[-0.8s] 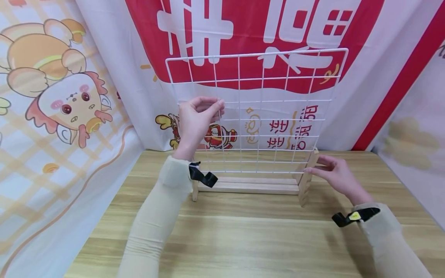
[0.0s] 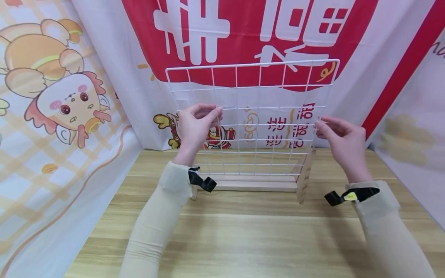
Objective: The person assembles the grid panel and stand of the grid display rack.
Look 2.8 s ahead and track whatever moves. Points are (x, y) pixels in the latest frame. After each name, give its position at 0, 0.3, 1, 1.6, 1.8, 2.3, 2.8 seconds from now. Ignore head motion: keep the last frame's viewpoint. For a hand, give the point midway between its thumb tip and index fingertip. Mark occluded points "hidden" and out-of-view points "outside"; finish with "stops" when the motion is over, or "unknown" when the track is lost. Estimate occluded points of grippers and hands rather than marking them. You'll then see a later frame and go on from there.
white wire grid panel: (248, 129) (248, 129) (248, 131) (248, 134) (248, 136) (249, 139) (249, 140)
left hand: (216, 107) (216, 109) (173, 114) (179, 114) (179, 116) stops
right hand: (315, 121) (313, 119) (313, 121) (312, 124) (310, 127) stops

